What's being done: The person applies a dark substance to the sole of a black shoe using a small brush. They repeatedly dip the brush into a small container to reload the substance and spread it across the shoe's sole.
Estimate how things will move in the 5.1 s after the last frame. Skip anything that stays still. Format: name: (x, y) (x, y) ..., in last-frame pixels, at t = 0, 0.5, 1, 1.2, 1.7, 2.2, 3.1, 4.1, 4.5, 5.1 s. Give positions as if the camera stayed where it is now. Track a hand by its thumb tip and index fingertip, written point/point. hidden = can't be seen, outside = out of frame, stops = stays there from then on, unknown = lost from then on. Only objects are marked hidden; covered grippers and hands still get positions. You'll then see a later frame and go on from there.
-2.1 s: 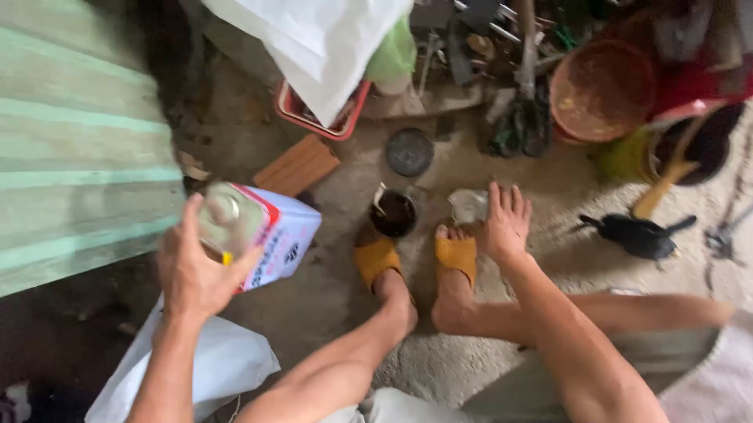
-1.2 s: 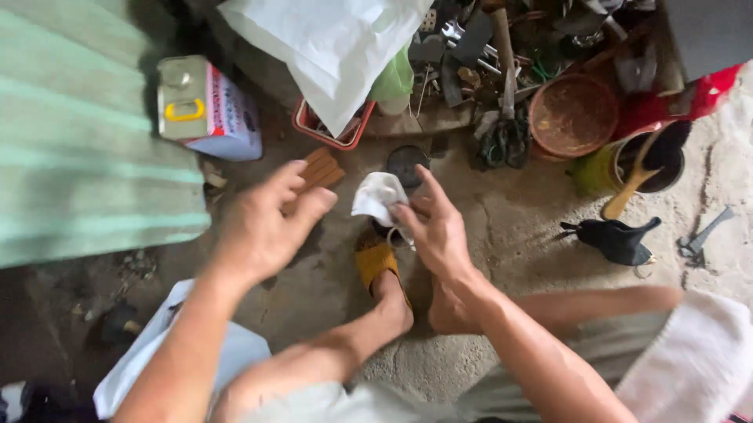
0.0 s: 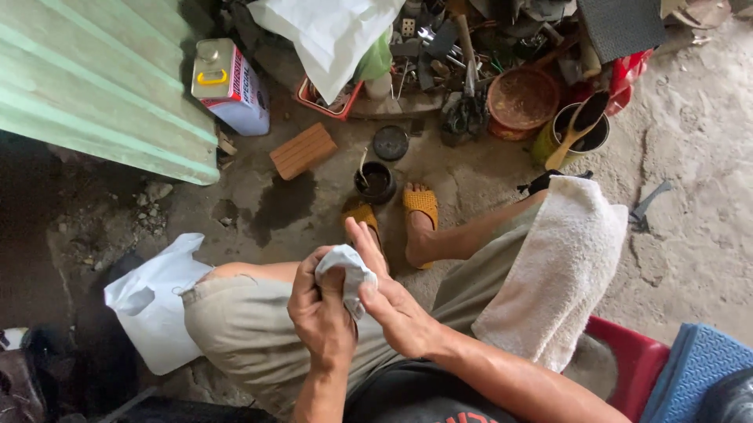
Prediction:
white face mask: (346, 273) (345, 244) (472, 95) (473, 113) (470, 132) (495, 114) (468, 137) (486, 142) (498, 133) (566, 201)
glue toothbrush: (362, 167) (362, 167) (362, 167) (362, 167) (364, 157) (365, 180) (373, 195) (371, 176) (364, 167) (368, 183)
left hand: (334, 266)/(334, 256) (331, 234)/(340, 225) (315, 124)/(325, 126) (358, 160)/(349, 156) (368, 151)/(361, 162) (368, 175)/(366, 182) (364, 192)/(367, 198) (363, 181)/(362, 188) (346, 160)/(349, 167) (355, 178)/(355, 182)
right hand: (364, 289)/(353, 230) (360, 275)/(347, 229) (476, 113)/(495, 96) (474, 126)/(475, 118) (490, 131)/(488, 129) (504, 128)/(511, 119) (496, 121)/(498, 111) (492, 115)/(503, 119) (505, 105)/(501, 95) (593, 217)/(583, 198)

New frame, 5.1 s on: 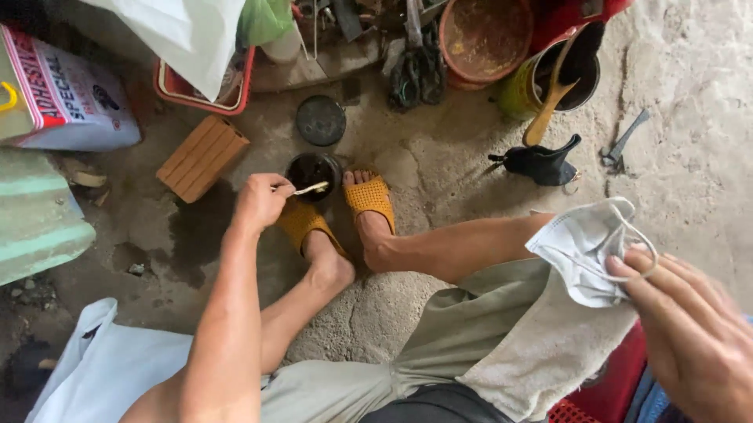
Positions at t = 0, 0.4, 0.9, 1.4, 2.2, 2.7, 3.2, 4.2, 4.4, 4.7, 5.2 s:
white face mask: (582, 249) (591, 200) (421, 166) (428, 182) stops
glue toothbrush: (308, 189) (316, 190) (281, 180) (310, 179) (303, 193) (289, 195) (289, 195) (293, 195) (288, 197) (277, 197) (279, 190)
black high-heeled ankle boot: hidden hidden (553, 236) (553, 236) (553, 236) (553, 236) (533, 252) (687, 245) (750, 331) (670, 366) (706, 375)
left hand: (290, 189)/(292, 191) (301, 190)/(305, 189) (259, 179)/(262, 184) (310, 195)/(311, 199) (287, 193)/(293, 211) (268, 198)/(265, 204) (269, 206)/(269, 208) (274, 209)/(286, 201) (264, 214)/(278, 204) (259, 219)/(269, 206) (265, 211)/(274, 202)
right hand: (632, 300)/(616, 269) (631, 268)/(635, 245) (453, 180)/(451, 171) (442, 193)/(438, 189) (564, 372)/(561, 311) (606, 218)/(598, 211) (536, 246)/(571, 244) (657, 251)/(688, 225) (655, 318)/(737, 245) (620, 417)/(601, 393) (661, 361)/outside

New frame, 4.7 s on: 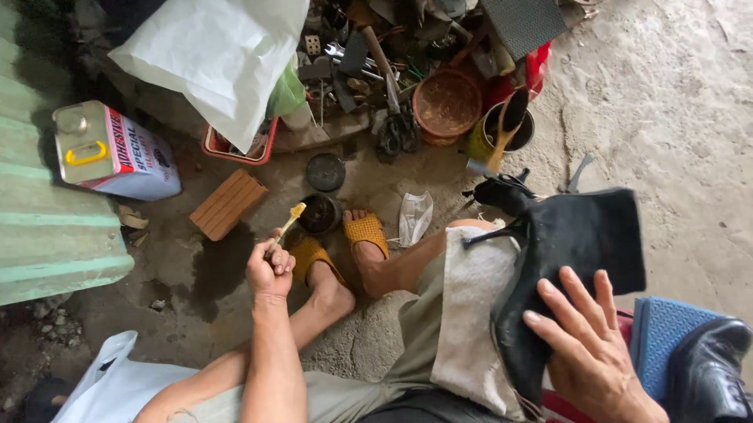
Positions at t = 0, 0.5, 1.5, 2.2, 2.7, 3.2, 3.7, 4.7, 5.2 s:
glue toothbrush: (287, 224) (288, 225) (285, 220) (247, 231) (303, 232) (252, 229) (364, 327) (264, 285) (401, 246)
black high-heeled ankle boot: (559, 270) (580, 270) (584, 243) (442, 155) (437, 164) (427, 181) (403, 200) (401, 210) (404, 201)
left hand: (272, 242)/(280, 231) (276, 243)/(284, 235) (271, 240)/(275, 244) (222, 247)/(231, 246) (288, 241)/(295, 244) (237, 262)/(245, 280) (330, 362)/(327, 336) (250, 340)/(241, 332) (368, 291)/(373, 273)
right hand: (555, 341)/(533, 318) (570, 286)/(662, 253) (612, 254)/(569, 242) (487, 137)/(412, 150) (464, 133)/(415, 138) (456, 141)/(393, 150) (428, 156)/(397, 172) (423, 165)/(396, 168) (424, 165)/(404, 167)

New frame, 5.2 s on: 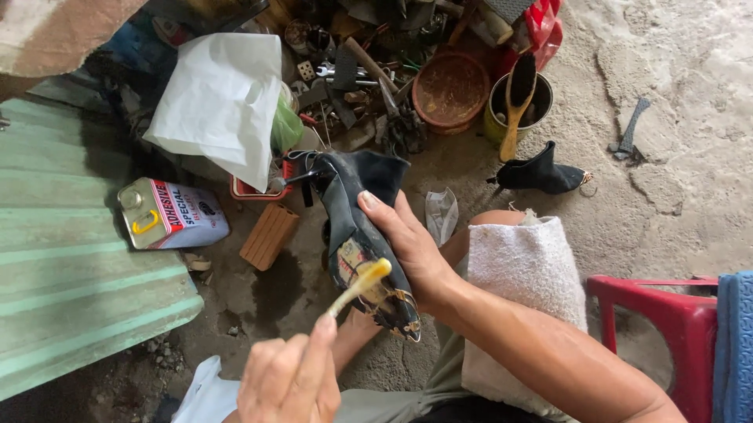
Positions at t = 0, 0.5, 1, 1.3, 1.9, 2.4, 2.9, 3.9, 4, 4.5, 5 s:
glue toothbrush: (356, 288) (335, 264) (338, 292) (325, 243) (391, 273) (412, 330) (406, 318) (405, 319) (370, 295) (386, 361) (421, 384)
black high-heeled ankle boot: (362, 235) (365, 236) (368, 239) (368, 245) (382, 221) (397, 212) (398, 207) (399, 207) (387, 216) (413, 284) (438, 295)
left hand: (327, 339)/(325, 323) (314, 320)/(311, 305) (304, 347)/(298, 336) (306, 293)/(295, 281) (362, 332)/(359, 307) (367, 382)/(379, 353) (373, 365)/(368, 344) (373, 372)/(372, 349) (346, 349)/(342, 326) (353, 408)/(348, 387) outside/(398, 419)
right hand: (367, 200)/(362, 199) (367, 202)/(361, 197) (372, 196)/(356, 207) (368, 203)/(362, 211) (397, 173)/(367, 189) (411, 159)/(382, 184) (415, 160)/(382, 181) (411, 163)/(383, 180) (398, 172)/(365, 193) (419, 242)/(393, 254) (454, 278)/(436, 261)

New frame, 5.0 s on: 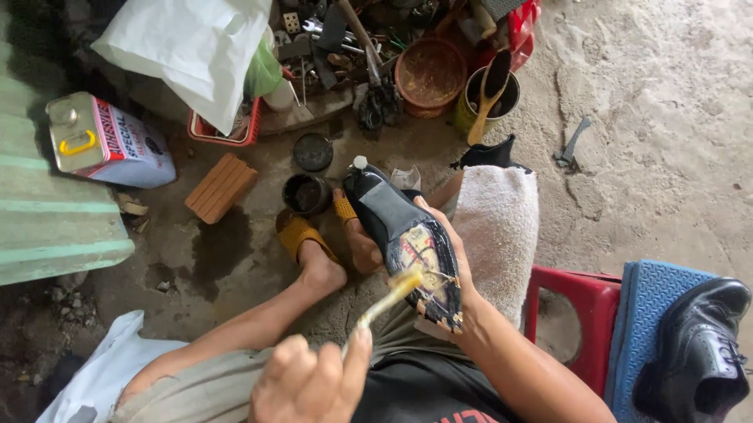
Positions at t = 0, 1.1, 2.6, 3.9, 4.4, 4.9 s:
glue toothbrush: (387, 301) (389, 270) (397, 322) (378, 270) (348, 245) (362, 257)
black high-heeled ankle boot: (404, 241) (386, 266) (394, 249) stops
left hand: (361, 340)/(363, 329) (347, 321)/(356, 303) (338, 346)/(340, 324) (347, 315)/(349, 293) (329, 300)/(329, 285) (329, 306)/(333, 288)
right hand: (422, 224)/(405, 210) (398, 233)/(384, 264) (409, 214)/(360, 231) (410, 209)/(379, 219) (402, 207)/(353, 226) (400, 203)/(353, 221)

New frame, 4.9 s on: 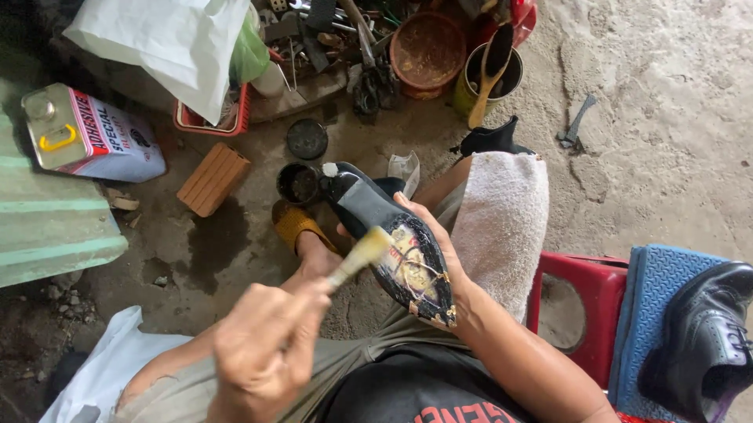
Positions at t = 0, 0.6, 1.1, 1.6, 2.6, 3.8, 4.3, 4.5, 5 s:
glue toothbrush: (358, 260) (383, 273) (394, 297) (383, 271) (382, 298) (357, 246) (358, 289) (361, 289) (375, 271)
black high-heeled ankle boot: (391, 241) (379, 219) (377, 219) (381, 208) (380, 226) (386, 254) (392, 239) (387, 247) (380, 245)
left hand: (324, 314)/(328, 295) (350, 315)/(353, 295) (347, 344)/(368, 315) (352, 333)/(364, 308) (331, 333)/(342, 308) (322, 291)/(328, 274) (309, 349)/(333, 316) (313, 336)/(330, 313) (333, 313)/(338, 290)
right hand: (397, 198)/(348, 218) (400, 183)/(373, 185) (391, 179)/(362, 196) (397, 167)/(372, 183) (391, 189)/(363, 204) (395, 216)/(354, 244) (396, 198)/(347, 213) (393, 213)/(355, 234) (394, 214)/(355, 235)

